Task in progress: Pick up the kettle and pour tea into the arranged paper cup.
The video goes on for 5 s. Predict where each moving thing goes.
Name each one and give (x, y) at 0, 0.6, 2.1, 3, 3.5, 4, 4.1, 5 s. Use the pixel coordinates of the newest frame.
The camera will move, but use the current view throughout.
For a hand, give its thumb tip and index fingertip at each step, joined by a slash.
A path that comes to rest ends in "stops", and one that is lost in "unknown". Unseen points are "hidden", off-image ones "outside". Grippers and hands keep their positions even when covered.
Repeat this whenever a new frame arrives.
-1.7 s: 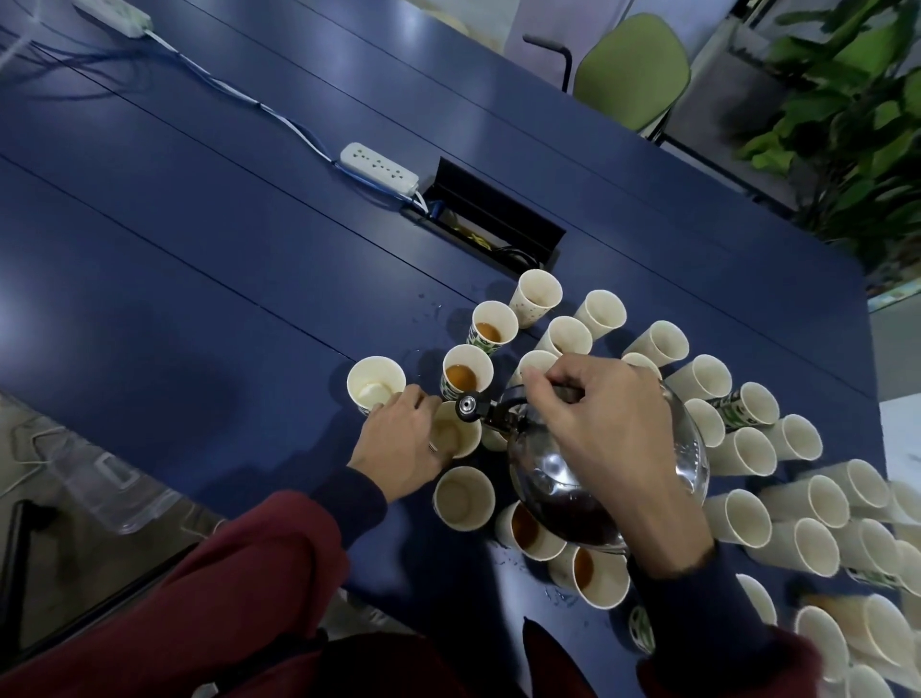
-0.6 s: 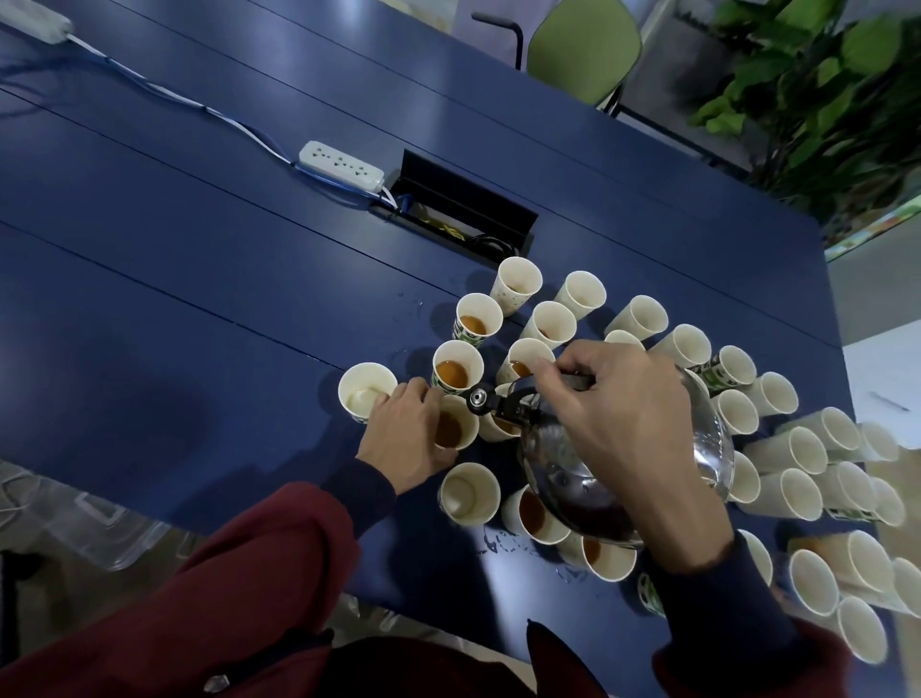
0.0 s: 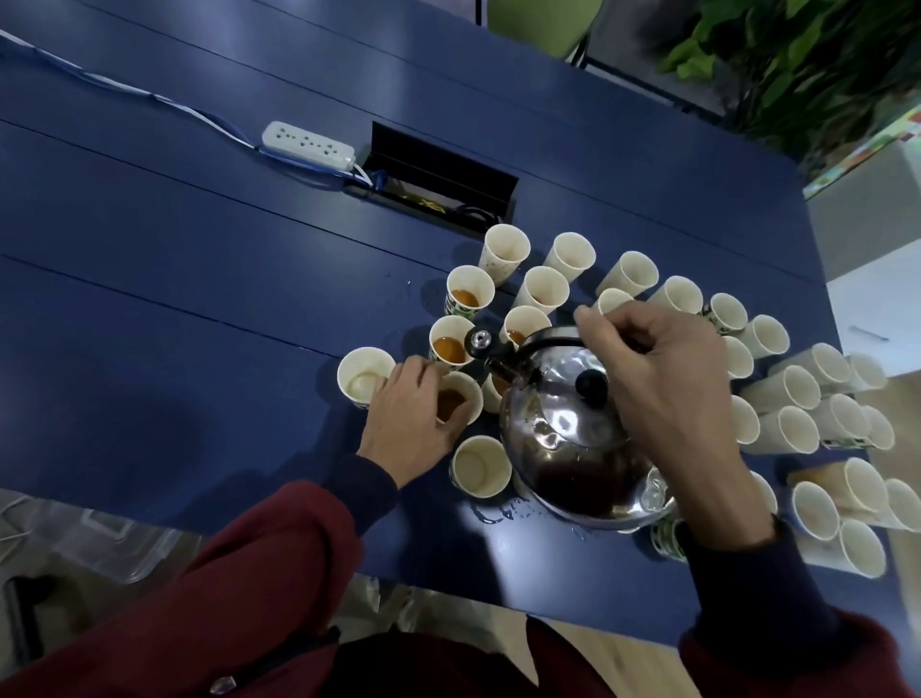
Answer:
steel kettle: (587, 429) (653, 488) (697, 534) (701, 541) (637, 492) (503, 410) (497, 404) (508, 420)
green patterned paper cup: (366, 376) (366, 376) (366, 376) (366, 376) (366, 376) (376, 373) (392, 382) (394, 393)
left hand: (473, 402)/(448, 379) (501, 503)/(465, 433) (506, 502)/(478, 442) (510, 496)/(476, 437) (422, 444)/(383, 411) (383, 401)/(355, 356) (397, 412)/(373, 363) (401, 419)/(382, 372)
right hand: (585, 307)/(591, 354) (633, 380)/(633, 413) (591, 436)/(603, 464) (606, 427)/(621, 466) (623, 355)/(629, 407) (452, 291)/(453, 312) (444, 291)/(446, 307) (415, 316)/(426, 337)

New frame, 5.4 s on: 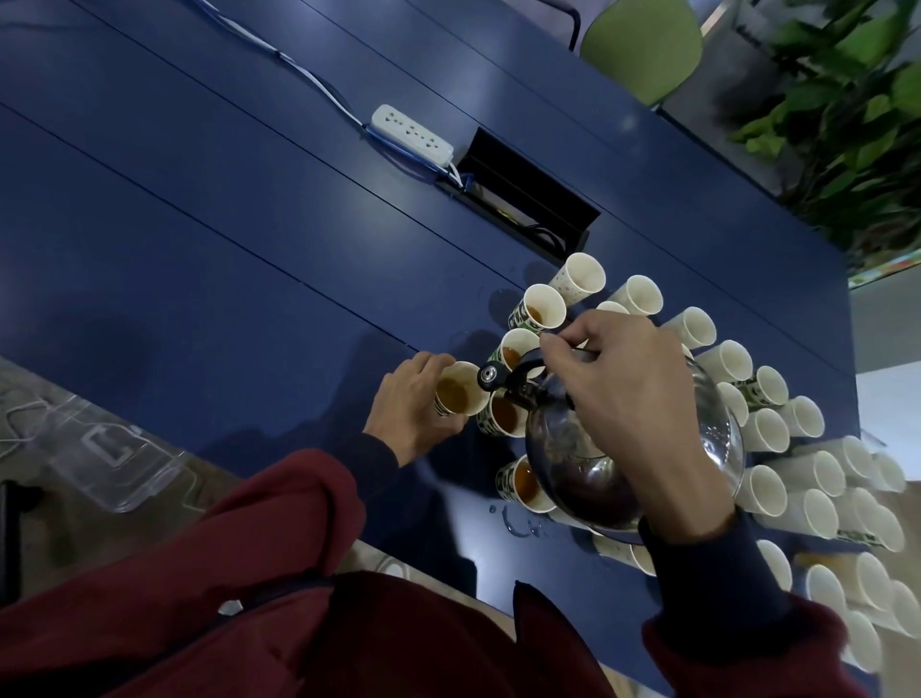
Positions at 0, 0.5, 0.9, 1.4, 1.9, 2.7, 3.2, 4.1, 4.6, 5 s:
steel kettle: (626, 446) (631, 455) (625, 453) (631, 453) (634, 454) (635, 439) (582, 434) outside outside outside
left hand: (468, 414)/(455, 370) (469, 416)/(456, 371) (467, 417)/(456, 370) (469, 417)/(455, 369) (471, 414)/(457, 371) (469, 418)/(459, 372) (470, 417)/(459, 366) (889, 542)/(875, 539) outside outside
right hand: (551, 328)/(549, 347) (551, 329)/(552, 353) (548, 328)/(547, 351) (551, 326)/(553, 351) (547, 328)/(548, 349) (533, 327)/(538, 347) (573, 318)/(576, 349) outside outside outside

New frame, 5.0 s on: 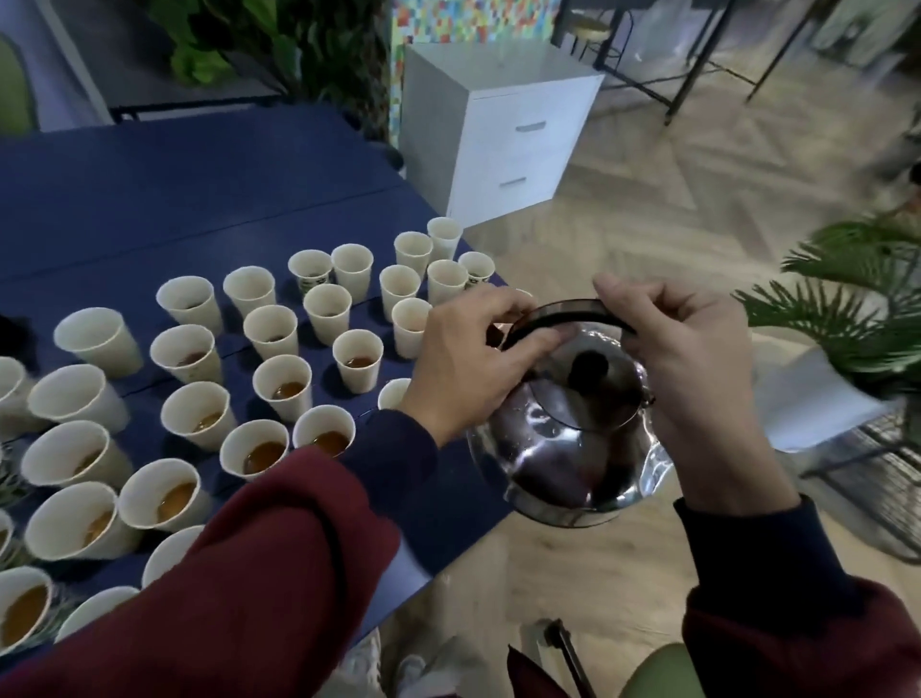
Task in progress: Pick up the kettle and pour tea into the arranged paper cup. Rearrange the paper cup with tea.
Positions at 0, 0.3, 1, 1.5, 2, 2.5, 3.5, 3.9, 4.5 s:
steel kettle: (573, 429) (596, 416) (664, 313) (592, 320) (575, 342) (572, 353) stops
white paper cup: (445, 236) (445, 236) (445, 236) (445, 236) (445, 236) (445, 236) (445, 236) (440, 237) (426, 219)
left hand: (568, 324)/(543, 319) (613, 292)/(592, 296) (692, 253)/(675, 249) (606, 270)/(610, 277) (605, 300)/(596, 280) (593, 272)/(580, 272) (421, 227)/(406, 222) (440, 251)/(411, 226) (415, 238)/(399, 223)
right hand: (601, 271)/(610, 314) (650, 251)/(666, 286) (696, 240)/(697, 246) (625, 274)/(622, 272) (611, 290)/(606, 287) (600, 274)/(595, 266) (456, 230)/(456, 219) (438, 250)/(432, 209) (426, 223)/(421, 204)

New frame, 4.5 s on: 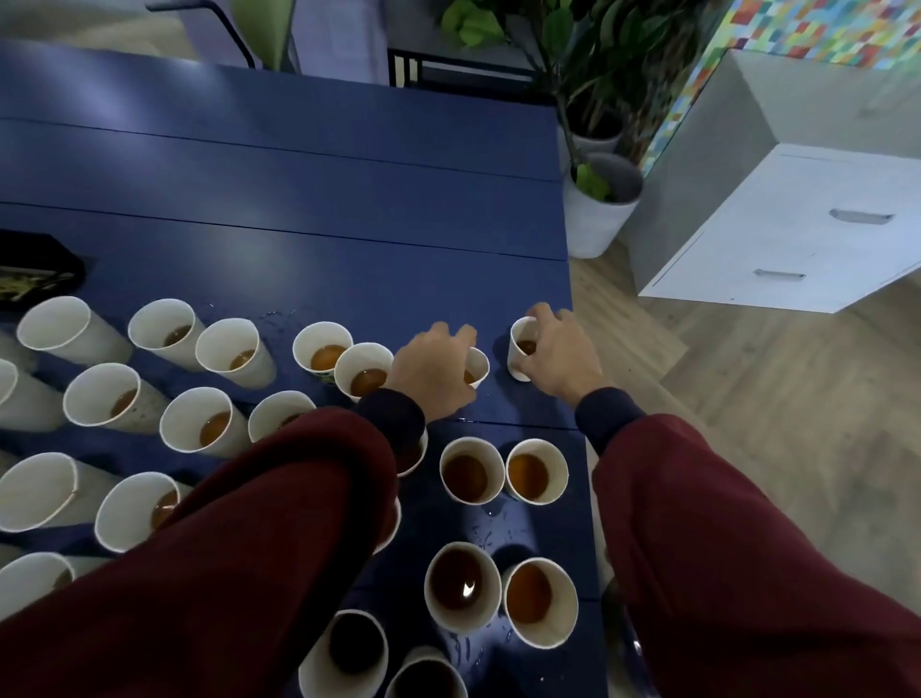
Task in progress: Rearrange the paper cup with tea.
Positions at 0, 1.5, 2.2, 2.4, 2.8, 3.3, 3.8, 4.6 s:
white paper cup: (471, 368) (565, 375) (541, 389) stops
green patterned paper cup: (535, 471) (535, 471) (535, 471) (546, 473) (557, 474) (601, 449) (544, 451) hidden
white paper cup: (471, 471) (471, 471) (471, 471) (471, 471) (471, 471) (478, 474) (485, 477) (556, 481)
left hand: (471, 382)/(464, 348) (505, 380)/(478, 362) (557, 462)/(520, 419) (561, 522)/(546, 457) (558, 504)/(568, 448) (589, 462)/(553, 394) (497, 496)/(501, 434) (573, 516)/(550, 452)
right hand: (516, 356)/(532, 322) (535, 403)/(561, 362) (553, 439)/(565, 384) (580, 447)/(592, 402) (578, 501)/(589, 443) (558, 486)/(595, 442) (516, 478)/(541, 437) (497, 551)/(541, 472)

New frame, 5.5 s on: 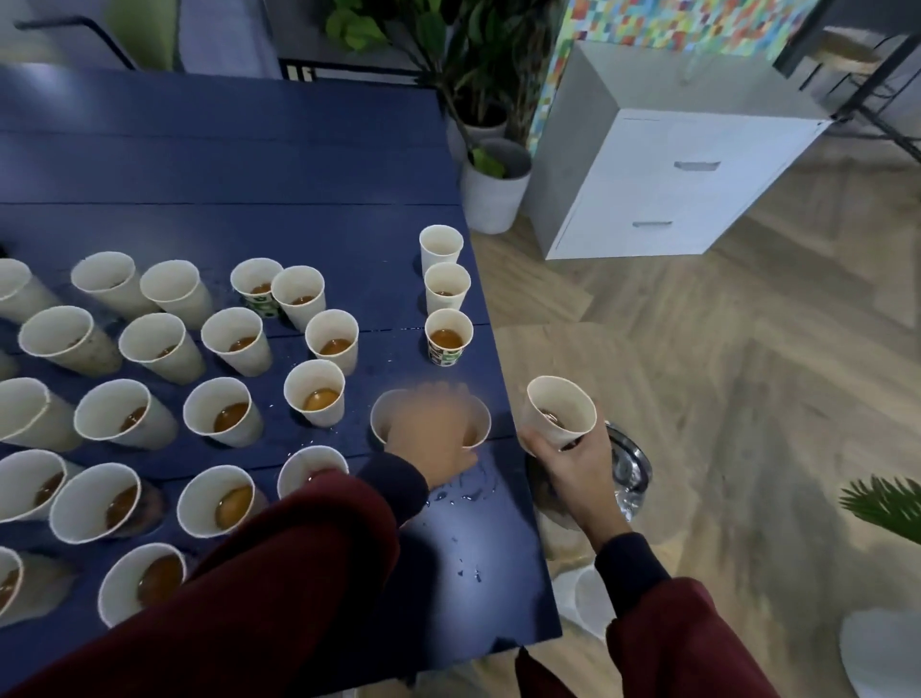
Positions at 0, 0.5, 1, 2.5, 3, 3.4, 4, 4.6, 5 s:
white paper cup: (558, 412) (494, 386) (467, 382) stops
white paper cup: (465, 420) (477, 438) (441, 408) (469, 453) stops
white paper cup: (394, 416) (394, 416) hidden (407, 420) (400, 414) (447, 533) (488, 565) stops
white paper cup: (384, 499) (384, 499) (384, 499) (384, 499) (384, 499) (384, 499) (384, 499) (407, 514) (408, 522)
left hand: (479, 447)/(461, 378) (493, 458)/(468, 419) (466, 423)/(428, 391) (424, 434)/(394, 383) (425, 424)/(389, 369) (498, 589)/(455, 466) (422, 530)/(396, 461) (411, 536)/(410, 473) (415, 542)/(417, 498)
right hand: (521, 434)/(553, 403) (471, 404)/(487, 382) (442, 411)/(458, 383) (447, 478)/(466, 442) (498, 450)/(516, 398) (417, 555)/(443, 488) (456, 586)/(487, 535) (498, 588)/(508, 516) (529, 566)/(551, 494)

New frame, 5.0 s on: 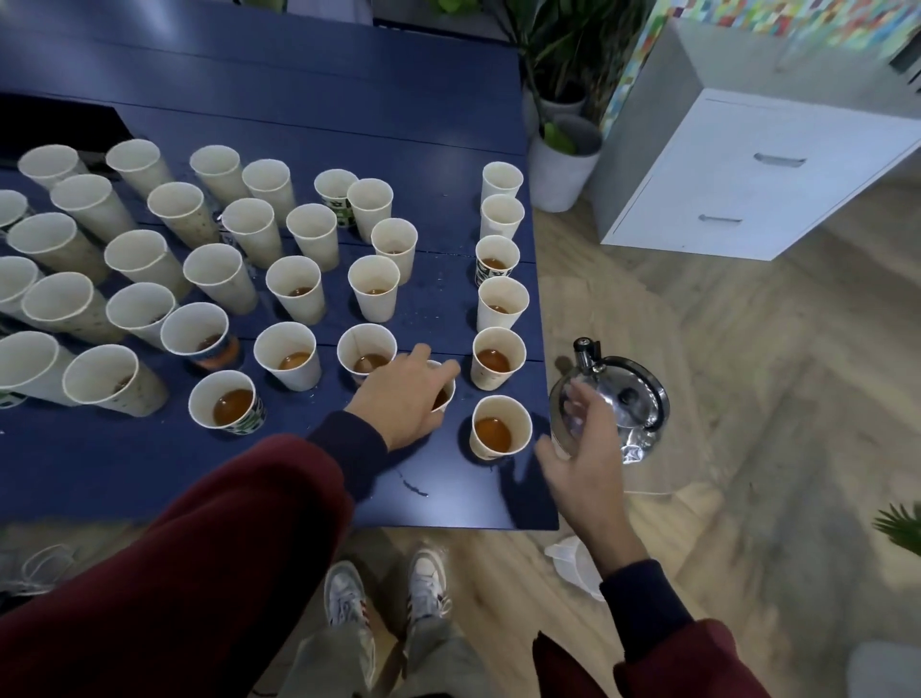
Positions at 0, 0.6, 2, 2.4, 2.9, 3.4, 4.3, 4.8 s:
white paper cup: (437, 386) (371, 283) (422, 142) (430, 143) stops
white paper cup: (370, 204) (370, 204) (376, 196) (379, 198) (387, 176) (413, 130) (437, 210) (439, 221)
white paper cup: (394, 246) (394, 246) (394, 246) (394, 246) (394, 246) (394, 246) (391, 227) (378, 203)
left hand: (441, 407)/(447, 373) (401, 315)/(397, 274) (376, 203)/(377, 173) (377, 203)/(379, 174) (392, 178)/(379, 157) (417, 137)/(394, 105) (400, 235)/(385, 204) (385, 214)/(367, 188)
right hand: (537, 437)/(567, 382) (337, 342)/(375, 293) (413, 187)/(437, 178) (422, 188)/(448, 181) (425, 201)/(454, 199) (372, 168)/(404, 140) (412, 222)/(438, 207) (418, 242)/(453, 223)

